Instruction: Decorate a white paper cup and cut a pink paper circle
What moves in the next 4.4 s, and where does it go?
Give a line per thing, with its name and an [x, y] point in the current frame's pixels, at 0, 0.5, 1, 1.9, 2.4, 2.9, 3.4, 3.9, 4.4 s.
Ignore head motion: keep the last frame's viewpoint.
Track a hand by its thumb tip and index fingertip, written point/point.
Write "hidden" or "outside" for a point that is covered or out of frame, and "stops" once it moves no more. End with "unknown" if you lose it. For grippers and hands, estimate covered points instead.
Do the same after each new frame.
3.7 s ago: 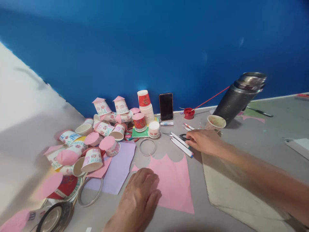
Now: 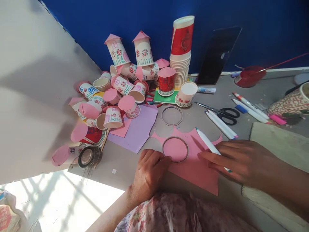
white marker with green end: hidden hidden hidden [194, 144] [192, 142] [200, 140] [203, 153] [201, 141] [197, 142]
left hand: [164, 160]/[170, 161] [165, 164]/[172, 164] [166, 166]/[171, 169] [164, 164]/[171, 166] [163, 164]/[171, 165] [163, 167]/[170, 168] [169, 170]/[176, 166] [165, 166]/[172, 162] [164, 165]/[171, 161]

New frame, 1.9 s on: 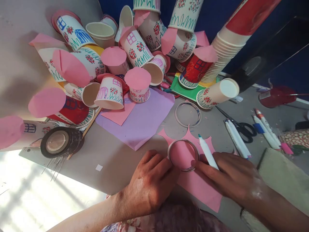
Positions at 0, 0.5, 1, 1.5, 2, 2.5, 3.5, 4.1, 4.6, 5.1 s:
thick metal bangle: [183, 155] [182, 154] [183, 154] [188, 154] [190, 155] [189, 155] [185, 154] stops
white marker with green end: [208, 153] [208, 151] [222, 153] [258, 186] [244, 162] [234, 160] [259, 181] [216, 175] [222, 168] [220, 159]
left hand: [172, 173]/[178, 175] [171, 172]/[179, 174] [171, 176]/[179, 179] [174, 179]/[185, 177] [169, 172]/[181, 171] [168, 171]/[180, 169] [169, 178]/[183, 175] [170, 179]/[181, 179] stops
right hand: [205, 165]/[195, 163] [204, 163]/[194, 162] [208, 165]/[197, 161] [217, 174]/[216, 159] [222, 160]/[209, 151] [220, 160]/[207, 155] [222, 168]/[213, 161] [194, 166]/[186, 159] [201, 157]/[198, 155] [200, 150]/[205, 156]

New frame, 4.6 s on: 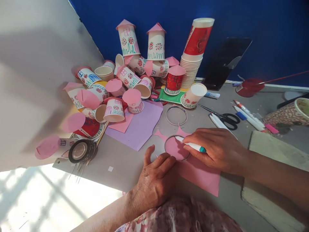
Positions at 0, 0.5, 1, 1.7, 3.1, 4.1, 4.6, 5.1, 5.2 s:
pink paper sheet: [195, 168] [195, 168] [195, 168] [195, 168] [190, 153] [179, 140] [179, 138] [180, 138] [181, 140]
thick metal bangle: [177, 148] [177, 148] [177, 147] [177, 147] [130, 137] stops
white marker with green end: [191, 144] [194, 140] [187, 142] [189, 132] [210, 133] [201, 128] stops
black-handled scissors: [225, 118] [225, 118] [225, 118] [225, 118] hidden [217, 116] [234, 115] [217, 137] [218, 137]
left hand: [169, 169]/[178, 171] [171, 169]/[178, 171] [168, 168]/[178, 165] [168, 167]/[177, 167] [162, 161]/[157, 145] [176, 120]/[170, 118] [176, 120]/[170, 123] [175, 121]/[169, 126] [176, 122]/[171, 128]
right hand: [186, 145]/[186, 145] [187, 140]/[193, 145] [181, 141]/[186, 148] [183, 132]/[182, 136] [205, 141]/[201, 140] [226, 120]/[225, 122] [238, 125]/[223, 124] [226, 146]/[216, 149] [225, 148]/[216, 150]

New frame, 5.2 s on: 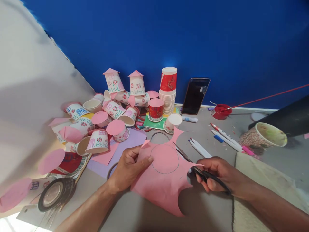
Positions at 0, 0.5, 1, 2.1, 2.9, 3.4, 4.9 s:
pink paper sheet: [163, 175] [164, 178] [163, 179] [160, 189] [156, 195] [156, 197] [177, 165]
black-handled scissors: [199, 169] [197, 171] [197, 172] [197, 176] [197, 179] [197, 180] [217, 154]
left hand: [155, 157]/[153, 161] [159, 159]/[156, 164] [158, 160]/[155, 163] [156, 163]/[156, 164] [155, 167]/[155, 167] [156, 170]/[157, 171] [160, 169]/[163, 153]
right hand: [203, 185]/[200, 183] [198, 187]/[202, 185] [200, 187]/[202, 185] [208, 195]/[206, 190] [201, 197]/[207, 193] [202, 203]/[207, 193] [198, 168]/[199, 154]

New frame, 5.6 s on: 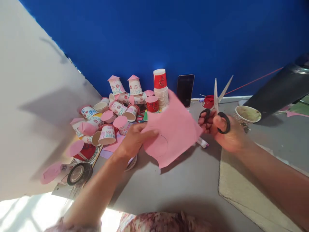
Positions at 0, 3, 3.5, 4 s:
pink paper sheet: [171, 132] [143, 125] [142, 124] hidden
black-handled scissors: [216, 111] [177, 147] stops
left hand: [163, 132]/[159, 132] [141, 130]/[144, 126] [141, 128]/[146, 123] unknown
right hand: [209, 120]/[200, 119] [178, 149]/[176, 162] [178, 150]/[178, 163] [178, 152]/[180, 166]

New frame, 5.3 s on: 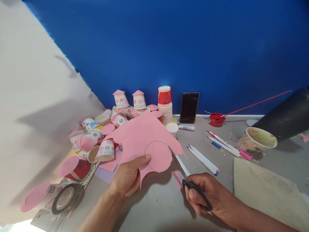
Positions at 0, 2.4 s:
pink paper sheet: [146, 140] [146, 147]
left hand: [152, 152]/[149, 139] [150, 165]/[153, 174]
right hand: [187, 191]/[193, 203] [189, 202]/[197, 213]

